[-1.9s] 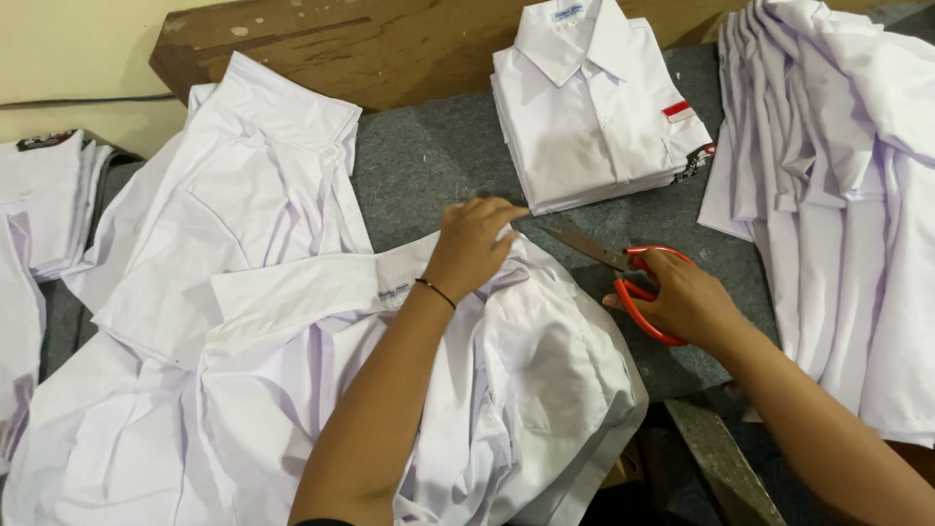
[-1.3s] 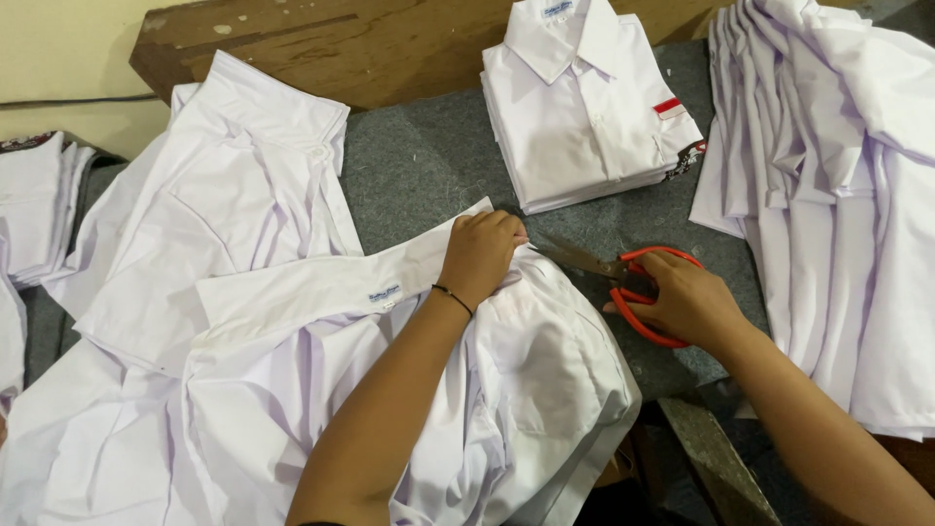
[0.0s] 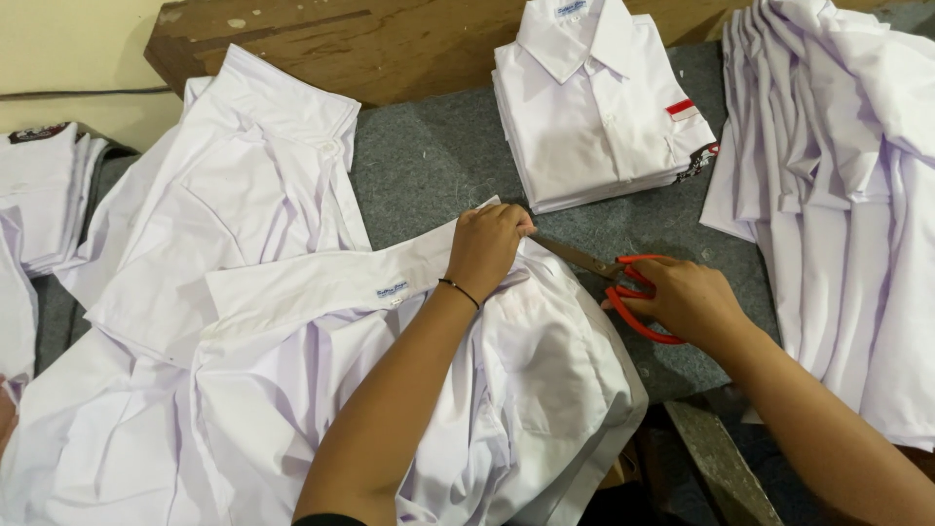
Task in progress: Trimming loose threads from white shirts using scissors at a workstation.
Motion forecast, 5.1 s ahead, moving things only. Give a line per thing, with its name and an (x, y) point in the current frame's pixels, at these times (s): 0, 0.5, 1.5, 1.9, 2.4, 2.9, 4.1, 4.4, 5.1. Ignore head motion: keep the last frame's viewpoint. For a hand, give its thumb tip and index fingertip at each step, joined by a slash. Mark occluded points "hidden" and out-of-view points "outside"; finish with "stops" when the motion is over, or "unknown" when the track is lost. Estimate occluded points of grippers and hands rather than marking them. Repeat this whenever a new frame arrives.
red-handled scissors: (609, 273) (610, 276) (586, 250) (589, 230) (526, 232) (519, 227) (522, 231) (535, 236) (590, 300)
white shirt with flag and crest patches: (456, 371) (457, 371) (450, 370) (449, 372) (428, 376) (425, 378) (425, 392) stops
left hand: (533, 229)/(522, 231) (535, 227)/(523, 228) (508, 260)/(507, 233) (483, 234)/(479, 243) (449, 268)/(446, 284) (460, 281)/(439, 282) (476, 293)/(476, 287) (475, 282)/(474, 279) (468, 273)/(466, 276)
right hand: (616, 307)/(633, 273) (621, 309)/(638, 278) (579, 274)/(590, 268) (563, 257)/(579, 252) (495, 271)/(516, 242) (486, 278)/(509, 242) (488, 280)/(512, 250) (506, 272)/(527, 242) (598, 338)/(632, 292)

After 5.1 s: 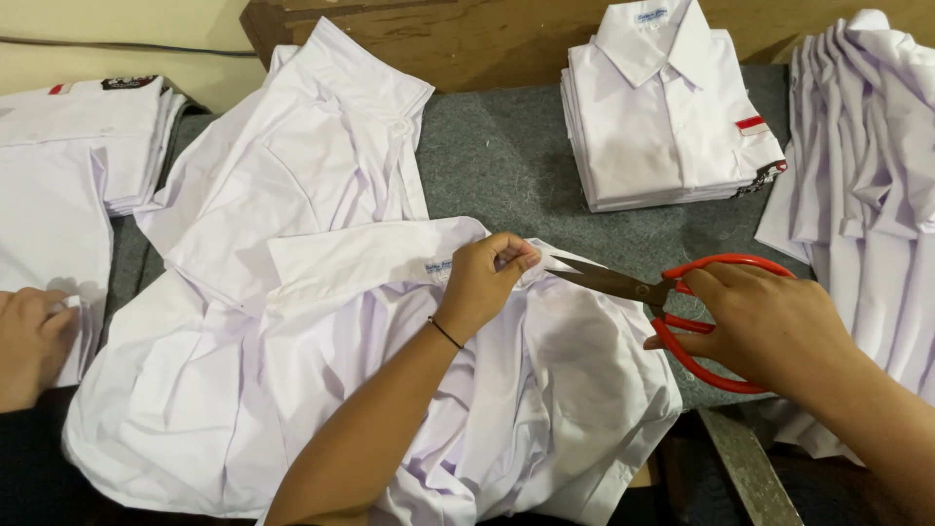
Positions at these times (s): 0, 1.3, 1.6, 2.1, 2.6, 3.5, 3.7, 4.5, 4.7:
red-handled scissors: (654, 295) (641, 301) (640, 302) (642, 301) (654, 282) (599, 242) (597, 241) (601, 230) (601, 230)
white shirt with flag and crest patches: (482, 365) (480, 369) (479, 368) (479, 369) (479, 370) (472, 354) (471, 352) (494, 356) (537, 342)
left hand: (537, 256)/(534, 259) (529, 265)/(533, 271) (526, 266)/(533, 272) (525, 266)/(533, 271) (522, 258)/(527, 265) (488, 233)/(481, 230) (483, 221)/(473, 224) (540, 242)/(548, 220) (527, 174)/(542, 180)
right hand: (660, 332)/(698, 292) (648, 336)/(681, 302) (647, 336)/(684, 302) (652, 332)/(684, 301) (659, 319)/(694, 274) (602, 268)/(620, 238) (608, 262)/(620, 239) (677, 247)/(668, 241) (723, 211)/(726, 198)

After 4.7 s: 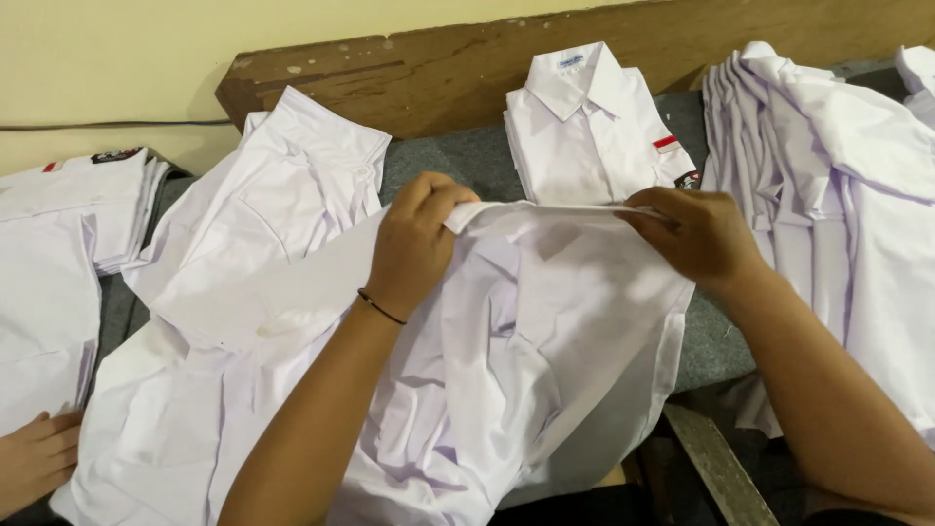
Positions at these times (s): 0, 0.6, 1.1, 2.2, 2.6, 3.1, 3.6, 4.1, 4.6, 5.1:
white shirt with flag and crest patches: (482, 343) (440, 293) (426, 338) (430, 344) (431, 345) (423, 349) (430, 344) (425, 340) (420, 343) (416, 345)
left hand: (455, 200)/(469, 203) (213, 109)/(226, 107) (274, 381)/(282, 361) (385, 356)/(387, 367) (384, 356)/(387, 372) (406, 375)/(389, 384) (437, 394)/(437, 390) (410, 366)/(414, 365) stops
right hand: (623, 216)/(624, 205) (679, 188)/(680, 171) (682, 329)/(651, 322) (548, 344)/(544, 352) (572, 345)/(577, 363) (591, 280)/(592, 285) (488, 336)/(480, 331) (423, 361)/(416, 349) (417, 357)/(414, 356) (410, 359)/(409, 356)

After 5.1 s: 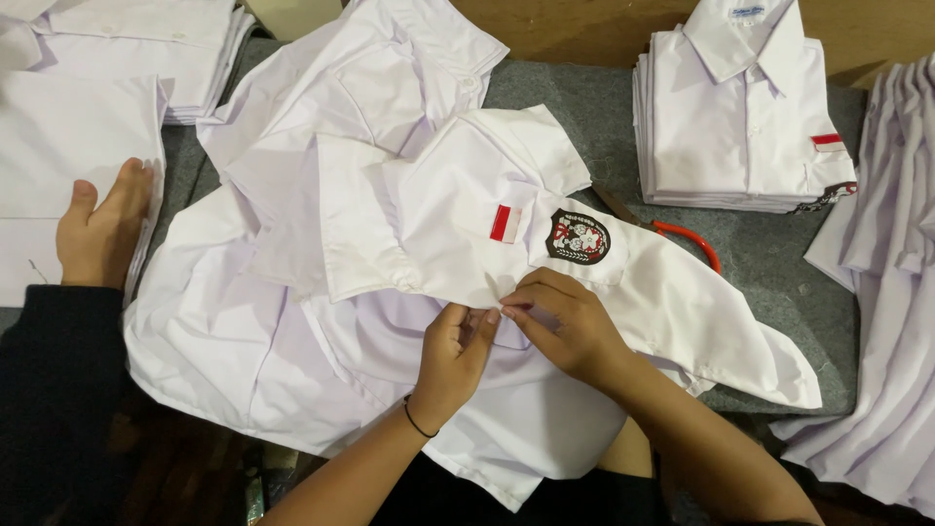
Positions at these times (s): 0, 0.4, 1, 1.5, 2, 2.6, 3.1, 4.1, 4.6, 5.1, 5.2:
right hand: (506, 307)/(505, 302) (513, 299)/(508, 304) (506, 307)/(501, 300) (518, 298)/(512, 304) (506, 307)/(502, 298) (503, 306)/(499, 300) (507, 298)/(503, 298) (509, 306)/(503, 301) (513, 300)/(515, 304) (653, 226)/(650, 214) (679, 233)/(680, 216)

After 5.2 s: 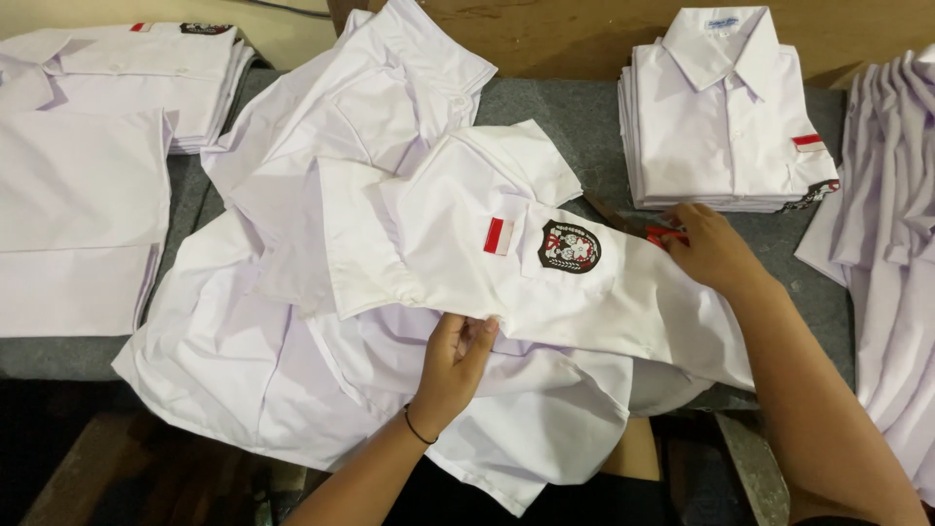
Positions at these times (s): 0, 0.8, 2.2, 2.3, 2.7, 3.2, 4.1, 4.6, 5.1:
red-handled scissors: (643, 229) (644, 244) (617, 340) (608, 337) (595, 339) (580, 334) (568, 332) (599, 318) (596, 323)
left hand: (496, 321)/(491, 330) (466, 320)/(491, 319) (474, 317)/(467, 322) (482, 319)/(472, 318) (488, 314)/(476, 314) (490, 315)/(475, 311) (478, 295)/(470, 300) (453, 316)/(447, 334) (470, 326)/(471, 328)
right hand: (668, 237)/(669, 221) (654, 280)/(673, 267) (615, 387)/(615, 315) (609, 381)/(612, 312) (602, 376)/(604, 317) (589, 376)/(592, 318) (589, 375)/(588, 315) (623, 367)/(612, 303) (618, 371)/(611, 308)

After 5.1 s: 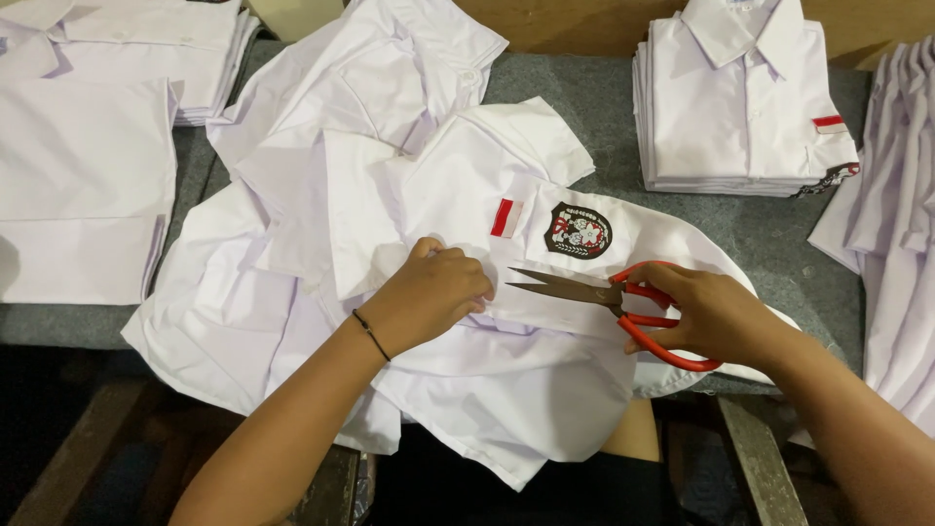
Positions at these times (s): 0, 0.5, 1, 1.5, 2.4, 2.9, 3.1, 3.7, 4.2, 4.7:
red-handled scissors: (612, 297) (605, 301) (596, 312) (601, 310) (593, 311) (592, 293) (586, 292) (579, 303) (604, 305) (597, 297)
left hand: (479, 303)/(480, 305) (458, 289)/(476, 303) (462, 288)/(468, 302) (475, 303)/(483, 304) (466, 289)/(468, 307) (468, 286)/(465, 303) (467, 283)/(467, 300) (466, 320)/(472, 299) (474, 316)/(482, 325) (480, 291)/(482, 297)
right hand: (627, 352)/(622, 289) (623, 357)/(617, 292) (616, 358)/(611, 293) (621, 357)/(615, 296) (616, 353)/(606, 297) (620, 336)/(603, 283) (616, 334)/(598, 285) (609, 331)/(598, 291) (627, 350)/(620, 295) (614, 341)/(610, 285)

